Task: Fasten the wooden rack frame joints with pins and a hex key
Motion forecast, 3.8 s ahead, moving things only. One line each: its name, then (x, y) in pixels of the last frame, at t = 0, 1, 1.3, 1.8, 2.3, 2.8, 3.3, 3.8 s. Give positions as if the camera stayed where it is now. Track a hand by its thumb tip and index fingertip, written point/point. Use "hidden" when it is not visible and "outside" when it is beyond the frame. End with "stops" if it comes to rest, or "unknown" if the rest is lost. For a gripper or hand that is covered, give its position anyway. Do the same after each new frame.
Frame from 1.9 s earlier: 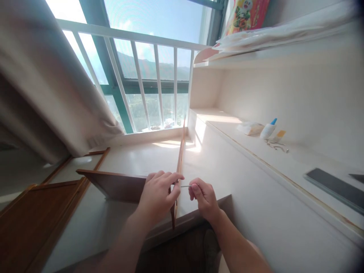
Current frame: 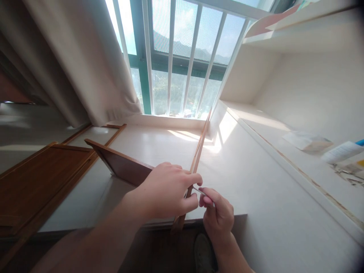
right hand: (207, 198)/(199, 192) (207, 205)/(195, 200) (208, 197)/(199, 198) (207, 198)/(198, 198) (207, 196)/(197, 199) (209, 197)/(201, 205) (210, 202)/(198, 201) (206, 192)/(198, 195)

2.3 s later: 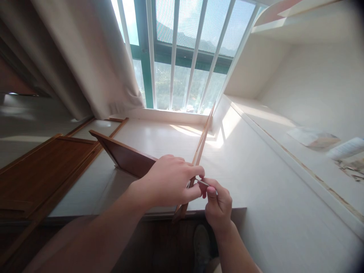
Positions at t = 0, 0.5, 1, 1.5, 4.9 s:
left hand: (201, 186)/(194, 186) (199, 184)/(200, 180) stops
right hand: (209, 187)/(199, 190) (211, 188)/(202, 196) (211, 192)/(199, 192) (208, 183)/(199, 186) (210, 182)/(210, 181)

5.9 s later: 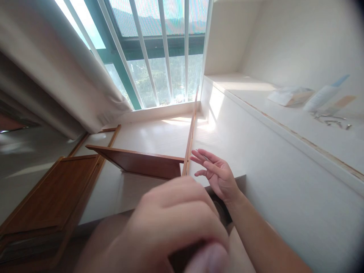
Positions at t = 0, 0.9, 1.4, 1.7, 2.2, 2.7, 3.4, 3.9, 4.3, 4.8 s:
silver hex key: (202, 158) (204, 170) (200, 161) (200, 160) (197, 163) (198, 163) (198, 164) (200, 163) (198, 162) (202, 164)
left hand: (234, 271)/outside (192, 165)/(193, 159) (190, 166)/(194, 158) (188, 166)/(194, 159) stops
right hand: (204, 163)/(200, 152) (206, 164)/(205, 168) (202, 163)/(199, 160) (201, 163)/(198, 155) (202, 167)/(195, 163) (204, 168)/(197, 165) (204, 167)/(196, 167) (203, 164)/(196, 161) (200, 163)/(195, 163) (204, 167)/(198, 165)

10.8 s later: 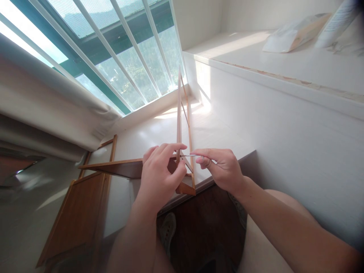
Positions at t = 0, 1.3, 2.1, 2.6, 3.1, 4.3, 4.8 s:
right hand: (197, 159)/(189, 157) (197, 159)/(191, 160) (197, 159)/(192, 163) (197, 159)/(192, 163) (197, 159)/(193, 164) stops

